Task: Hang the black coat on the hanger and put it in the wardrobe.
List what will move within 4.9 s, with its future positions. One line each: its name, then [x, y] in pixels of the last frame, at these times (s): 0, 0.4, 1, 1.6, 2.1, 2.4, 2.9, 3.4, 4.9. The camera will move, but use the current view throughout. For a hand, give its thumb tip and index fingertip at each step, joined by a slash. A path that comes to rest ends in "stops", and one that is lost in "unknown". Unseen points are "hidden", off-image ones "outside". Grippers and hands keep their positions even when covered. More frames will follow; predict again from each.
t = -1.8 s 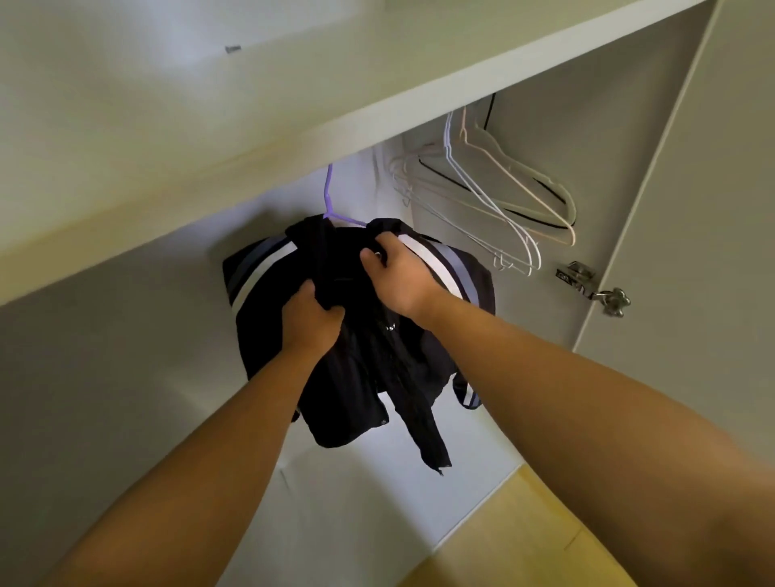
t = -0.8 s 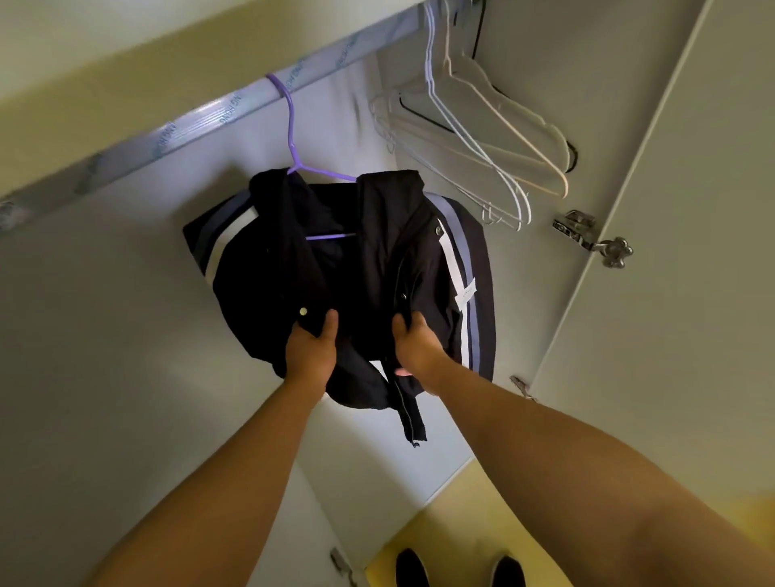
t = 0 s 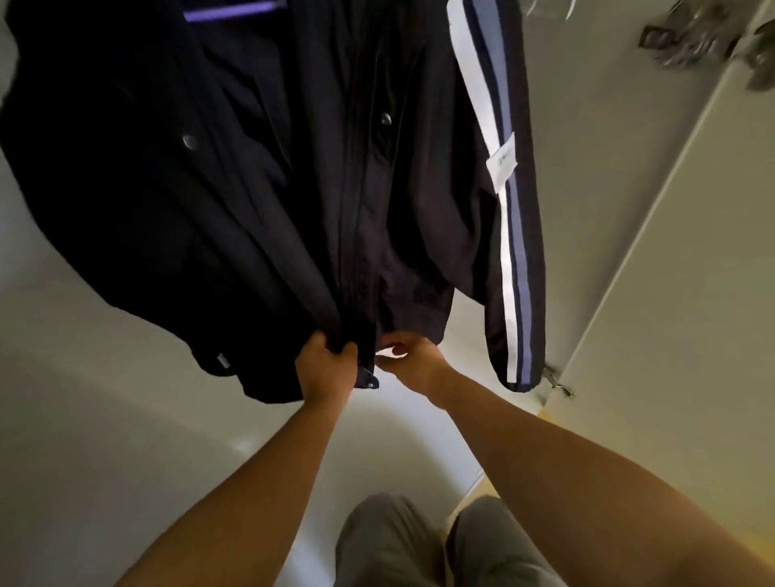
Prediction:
black coat with striped sleeves: [297, 169] [332, 239] [334, 221] [351, 236] [358, 249] [344, 261] [346, 269] [348, 274] [337, 269]
left hand: [350, 346]/[342, 341] [342, 364]/[339, 361] [349, 373]/[349, 375] [355, 366]/[353, 363] [351, 360]/[352, 365] [347, 364]/[343, 365] [343, 363]/[338, 360] [344, 365]/[331, 348] [345, 378]/[344, 368]
right hand: [375, 360]/[377, 347] [368, 361]/[382, 349] [369, 369]/[369, 354] [364, 365]/[367, 365] [361, 372]/[360, 368] [352, 377]/[354, 370] [348, 370]/[351, 366] [347, 371]/[351, 367] [349, 372]/[352, 374]

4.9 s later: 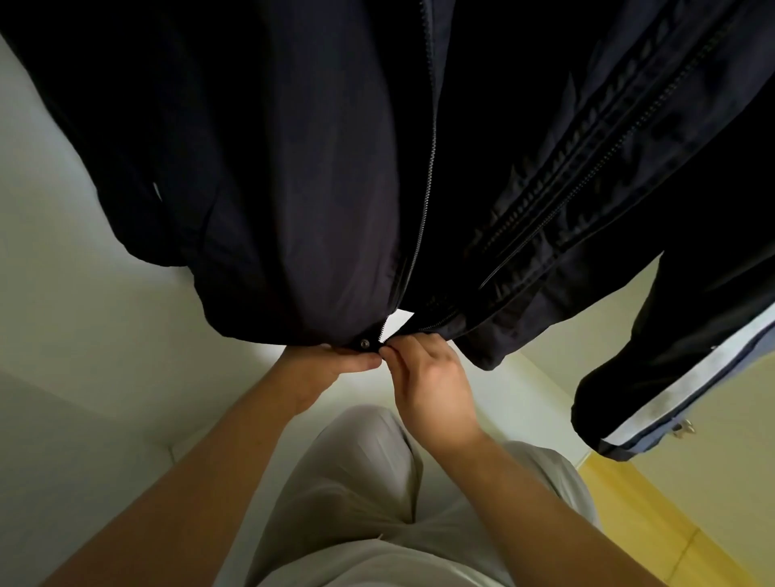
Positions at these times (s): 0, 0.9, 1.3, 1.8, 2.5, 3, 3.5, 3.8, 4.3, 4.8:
black coat with striped sleeves: [400, 157] [381, 129] [394, 112] [426, 32] outside outside hidden hidden hidden hidden
left hand: [376, 359]/[373, 342] [376, 304]/[375, 286] [372, 287]/[364, 289] [396, 181]/[380, 200] [476, 14]/[438, 56] outside unknown
right hand: [390, 349]/[391, 354] [404, 289]/[406, 292] [406, 267]/[404, 272] [432, 160]/[429, 169] outside unknown

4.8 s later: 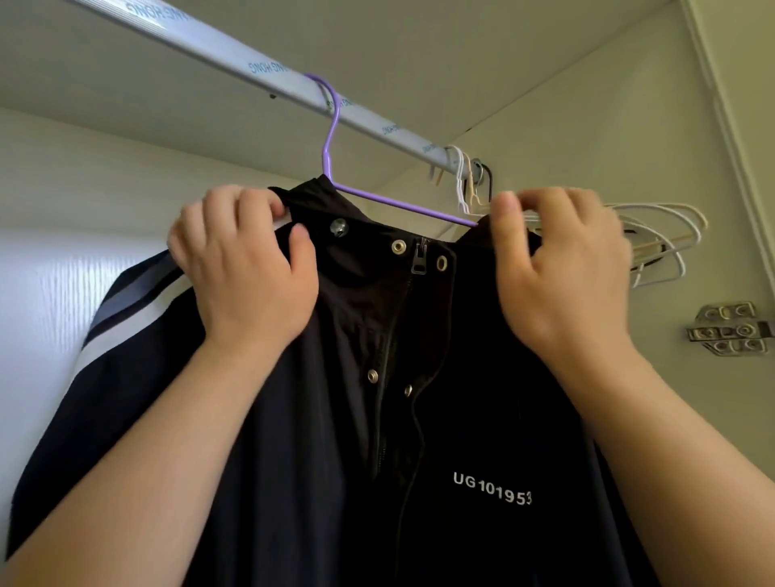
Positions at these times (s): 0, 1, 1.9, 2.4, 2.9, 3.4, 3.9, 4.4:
black coat with striped sleeves: [369, 424] [409, 403] [384, 395] [386, 404] [374, 389] [374, 396] [354, 391] [364, 389]
purple hanger: [329, 182] [329, 182] [330, 160] [334, 155] [330, 145] [336, 154] [355, 156] [355, 162]
left hand: [292, 230]/[272, 217] [260, 192]/[284, 195] [255, 193]/[268, 215] [242, 219]/[240, 256] [224, 254]/[219, 257] [192, 335]/[173, 313] [171, 270]/[178, 263] [217, 307]/[228, 301]
right hand: [507, 195]/[513, 204] [524, 166]/[531, 214] [362, 157]/[354, 156] [342, 156]/[383, 201] [191, 226]/[240, 224] [232, 223]/[278, 237] [253, 194]/[284, 213] [285, 205]/[275, 210]

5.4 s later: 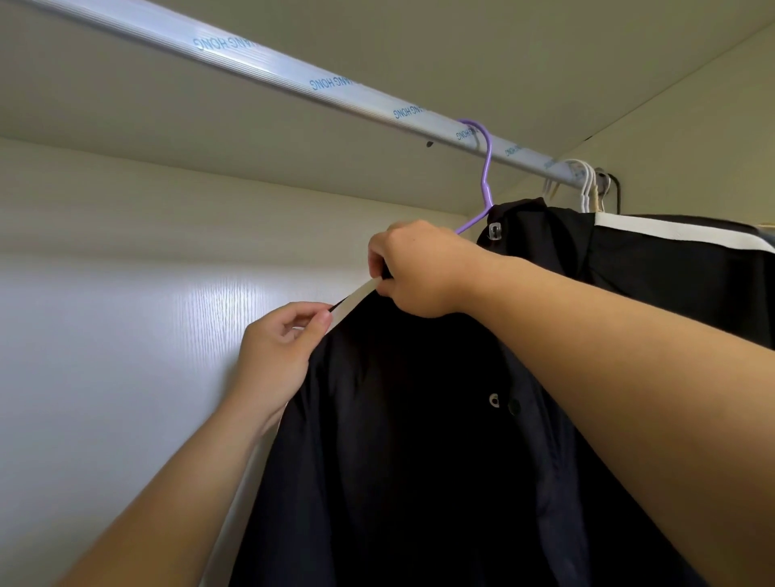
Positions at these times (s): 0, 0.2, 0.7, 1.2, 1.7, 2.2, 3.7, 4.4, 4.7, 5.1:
black coat with striped sleeves: [496, 424] [503, 427] [510, 424] [541, 420] [531, 424] [538, 425] [532, 436] [518, 436] [513, 436] [516, 425]
purple hanger: [489, 206] [492, 205] [495, 205] [503, 199] [504, 200] [504, 199] [488, 209] [481, 213] [480, 211] [492, 207]
left hand: [324, 314]/[333, 310] [330, 313]/[350, 316] [352, 320]/[373, 322] [365, 334]/[368, 330] [372, 334]/[368, 337] [383, 346]/[381, 332] [628, 262]/[628, 231] [635, 240]/[593, 269] [625, 245]/[606, 265] [471, 135]/[496, 157]
right hand: [383, 279]/[377, 275] [368, 282]/[361, 282] [381, 283]/[387, 288] [401, 292]/[400, 296] [398, 303]/[406, 303] [403, 299]/[411, 302] [726, 268]/[721, 257] [708, 289]/[684, 310] [701, 299]/[676, 310] [621, 239]/[609, 259]

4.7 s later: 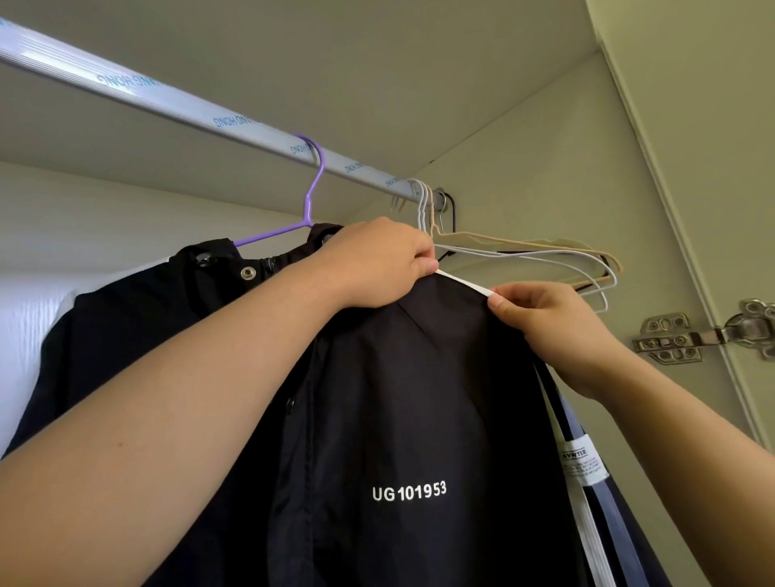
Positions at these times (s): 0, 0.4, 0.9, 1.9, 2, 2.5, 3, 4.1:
black coat with striped sleeves: [345, 430] [343, 419] [351, 404] [362, 405] [363, 408] [360, 411] [356, 415] [351, 413]
purple hanger: [308, 221] [315, 219] [325, 220] stops
left hand: [432, 254]/[421, 271] [286, 150]/[313, 173] [226, 255]/[236, 301] [230, 251]/[238, 263] [203, 252]/[201, 271] [239, 251]/[229, 296] [227, 259]/[206, 302] [314, 275]/[315, 270]
right hand: [485, 298]/[470, 308] [423, 250]/[421, 266] [364, 188]/[382, 232] [431, 196]/[440, 224] [430, 186]/[443, 223] [426, 208]/[436, 244] [432, 219]/[449, 255] [341, 277]/[327, 259]

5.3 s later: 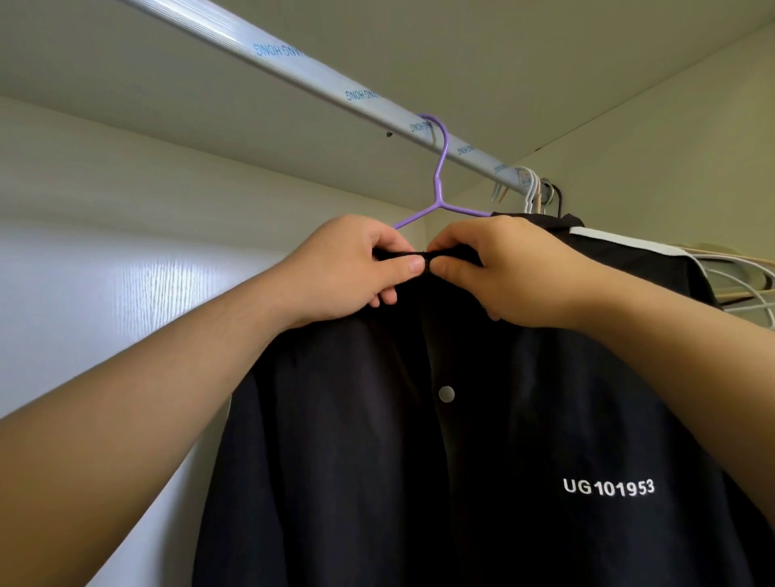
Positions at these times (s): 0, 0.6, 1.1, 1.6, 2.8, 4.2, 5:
black coat with striped sleeves: [460, 418] [464, 413] [466, 416] [471, 447] [472, 461] [468, 460] [451, 465]
left hand: [421, 259]/[420, 267] [423, 263]/[415, 281] [427, 266]/[424, 278] [396, 346]/[389, 331] [457, 376]/[415, 365] [441, 405]/[443, 398] [422, 364]/[405, 408]
right hand: [432, 258]/[431, 259] [434, 258]/[426, 237] [449, 257]/[439, 228] [412, 429]/[474, 377] [489, 400]/[459, 395] [461, 421]/[438, 386] [445, 444]/[424, 398]

